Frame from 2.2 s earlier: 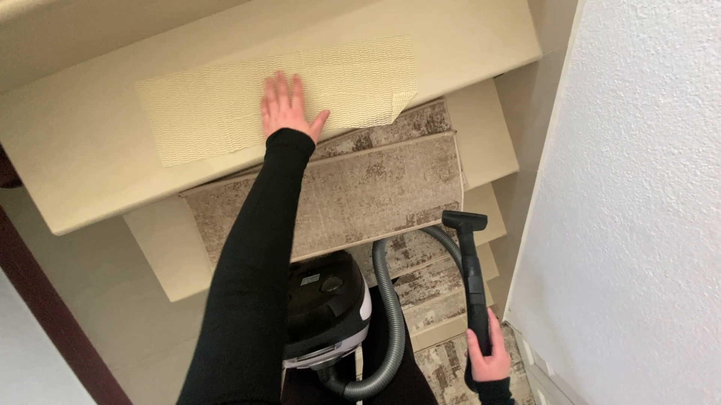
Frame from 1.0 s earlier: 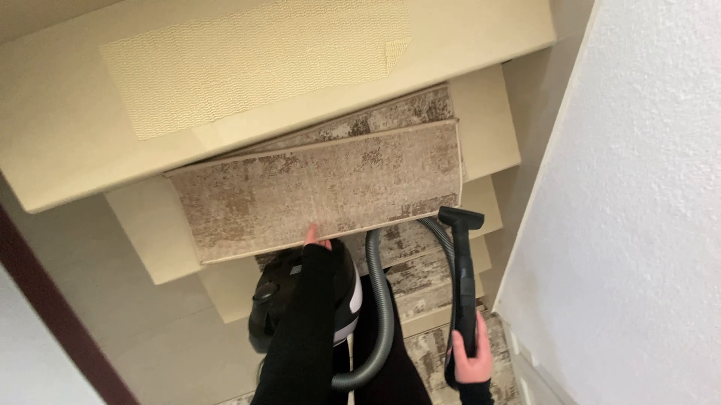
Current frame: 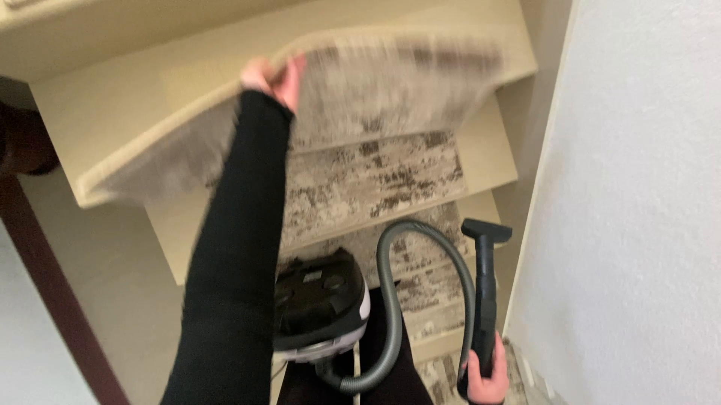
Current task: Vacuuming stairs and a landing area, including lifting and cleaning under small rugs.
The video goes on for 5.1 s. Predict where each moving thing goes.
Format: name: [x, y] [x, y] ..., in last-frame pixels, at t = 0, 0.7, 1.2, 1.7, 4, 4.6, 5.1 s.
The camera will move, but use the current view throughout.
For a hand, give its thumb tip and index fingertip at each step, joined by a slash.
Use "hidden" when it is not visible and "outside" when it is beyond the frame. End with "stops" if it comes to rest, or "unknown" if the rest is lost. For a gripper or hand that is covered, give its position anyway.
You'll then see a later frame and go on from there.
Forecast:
black and white canister vacuum cleaner: [317, 305] [317, 305] [317, 305] [317, 305] hidden [265, 237] [266, 214]
black vacuum wand with nozzle and gray hose: [486, 295] [480, 301] [475, 299] [478, 291] [711, 310] [603, 218] [642, 134]
beige mottled stair rug: [310, 101] [298, 91] [298, 86] [298, 80] stops
left hand: [267, 63]/[291, 63] [259, 149]/[266, 154] [257, 140]/[263, 148] [329, 263]/[329, 271] unknown
right hand: [472, 351]/[496, 332] [467, 354]/[490, 335] [464, 349]/[485, 329] [454, 358]/[488, 335] outside/[694, 397] [551, 365]/[596, 322] [596, 302]/[627, 262]

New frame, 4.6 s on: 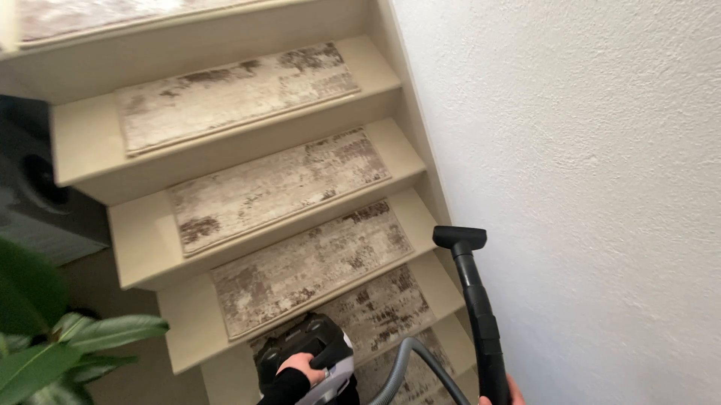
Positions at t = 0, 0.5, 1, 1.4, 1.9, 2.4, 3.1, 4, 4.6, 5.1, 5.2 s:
black and white canister vacuum cleaner: [306, 362] [304, 351] [322, 359] stops
black vacuum wand with nozzle and gray hose: [479, 309] [458, 274] [398, 192] [373, 153] [368, 157] [421, 192] [318, 166] [313, 179] [315, 177] [321, 204] [298, 180]
left hand: [324, 374]/[317, 373] [310, 356]/[302, 353] [323, 294]/[312, 281] [319, 200]/[292, 205] [316, 207]/[289, 217] [320, 212]/[289, 221] [317, 205]/[292, 211] [293, 214]/[275, 208] [291, 220]/[261, 192] [295, 224]/[263, 195] [296, 224]/[265, 193]
right hand: [479, 393]/[501, 369] [460, 337]/[471, 321] [409, 224]/[414, 204] [375, 175]/[382, 161] [375, 182]/[379, 164] [427, 223]/[435, 207] [325, 195]/[328, 176] [325, 201]/[328, 184] [326, 197]/[329, 178] [332, 225]/[337, 207] [314, 207]/[317, 185]

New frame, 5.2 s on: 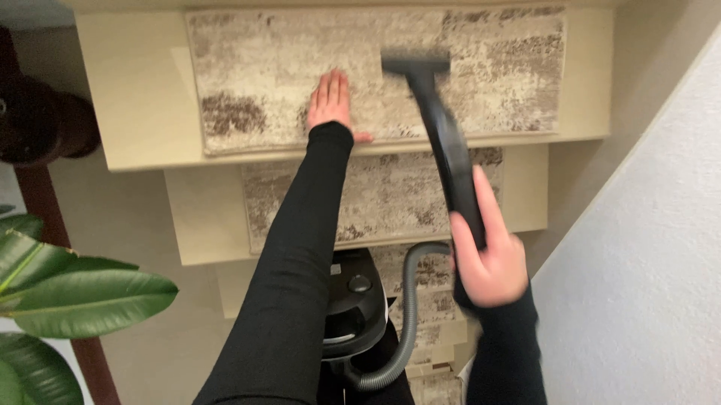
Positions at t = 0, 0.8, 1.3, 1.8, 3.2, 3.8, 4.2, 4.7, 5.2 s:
black vacuum wand with nozzle and gray hose: [446, 144] [461, 201] [341, 185] [271, 110] [470, 213] [285, 165] [471, 200] [505, 286] [488, 300]
left hand: [371, 141]/[341, 74] [342, 142]/[309, 66] [293, 142]/[240, 92] [302, 145]/[246, 91] [284, 145]/[209, 103] [259, 169]/[215, 125] [259, 154]/[210, 118] [361, 138]/[372, 130] [345, 127]/[359, 122]
right hand: [459, 220]/[477, 170] [451, 272]/[483, 231] [348, 242]/[361, 202] [287, 154]/[294, 113] [486, 264]/[493, 228] [309, 216]/[307, 175] [487, 268]/[501, 238] [494, 352]/[516, 330] [481, 366]/[500, 343]

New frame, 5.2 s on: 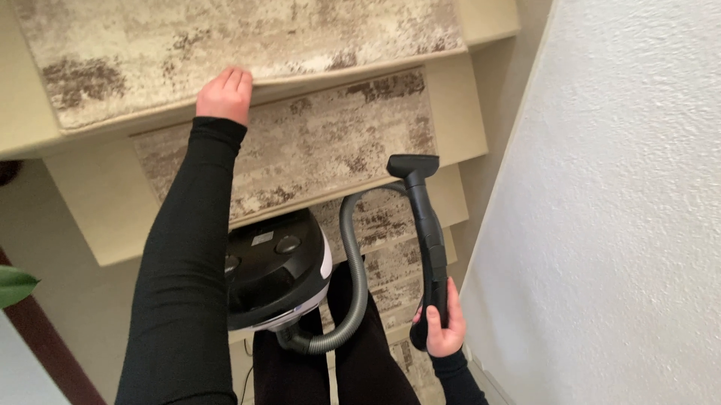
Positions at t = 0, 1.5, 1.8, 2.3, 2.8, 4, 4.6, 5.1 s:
black vacuum wand with nozzle and gray hose: [430, 239] outside outside outside outside hidden hidden hidden
beige mottled stair rug with dark corner patch: [248, 34] [293, 81] stops
cream mesh non-slip pad: hidden outside outside [277, 81] [238, 83] [44, 159] [10, 177] [67, 195]
left hand: [234, 83]/[247, 74] outside [209, 129]/[213, 127] [212, 169]/[214, 166] [199, 167]/[201, 160] [139, 194]/[163, 206] [127, 226]/[131, 207] [164, 227]/[175, 210]
right hand: [432, 307]/[450, 280] outside outside outside outside unknown

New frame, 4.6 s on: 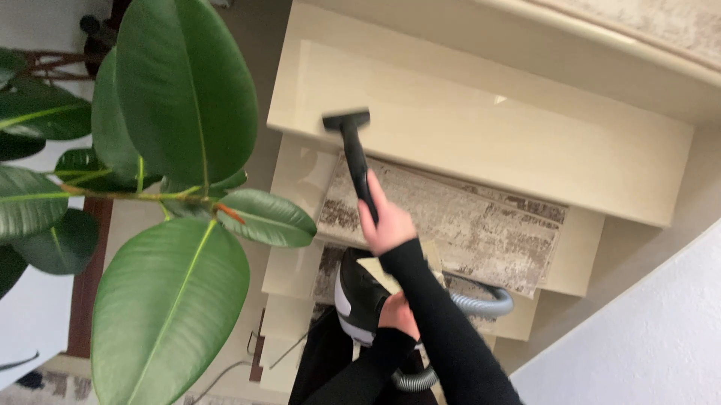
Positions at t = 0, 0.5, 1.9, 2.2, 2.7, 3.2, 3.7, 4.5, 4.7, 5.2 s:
black vacuum wand with nozzle and gray hose: [357, 163] [310, 84] [617, 378] [622, 385] [578, 361] [568, 358] [563, 360] [564, 363] [564, 366] [540, 371]
cream mesh non-slip pad: [383, 271] [372, 271] [631, 181] [702, 143] [481, 131] [479, 111] [478, 111] [468, 121] stops
left hand: [415, 306]/[416, 300] [404, 301]/[406, 294] outside outside [501, 178]/[485, 146] [502, 152]/[486, 117] [567, 164]/[570, 156] [569, 216]/[572, 208] [486, 244]/[464, 236] [435, 256]/[433, 256]
right hand: [361, 205]/[371, 171] [311, 119]/[319, 83] outside/[622, 397] outside/[625, 403] [577, 400]/[585, 381] [566, 400]/[577, 383] outside/[572, 388] outside/[572, 392] outside/[573, 394] outside/[548, 398]

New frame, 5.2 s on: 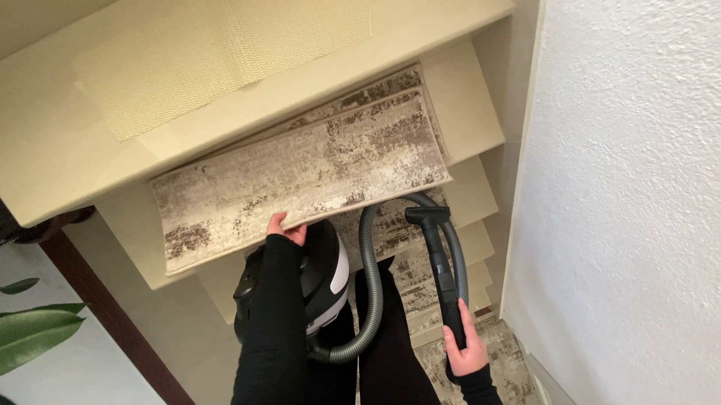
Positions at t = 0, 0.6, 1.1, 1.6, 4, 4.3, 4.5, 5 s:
black and white canister vacuum cleaner: [306, 283] [306, 283] [306, 283] [306, 283] [262, 284] [242, 262] [238, 253] [241, 244]
black vacuum wand with nozzle and gray hose: [442, 273] [405, 289] [405, 294] [404, 291] hidden [411, 233] [311, 140] outside
beige mottled stair rug with dark corner patch: [302, 180] [195, 225] [263, 133] [264, 130] [263, 136] stops
left hand: [286, 212]/[290, 212] [234, 241]/[242, 231] [258, 168]/[262, 165] [271, 160]/[278, 166] [286, 284]/[265, 284] [257, 242]/[242, 237] [243, 223]/[231, 218] [259, 233]/[235, 209]
right hand: [447, 329]/[460, 301] [408, 330]/[421, 308] stops

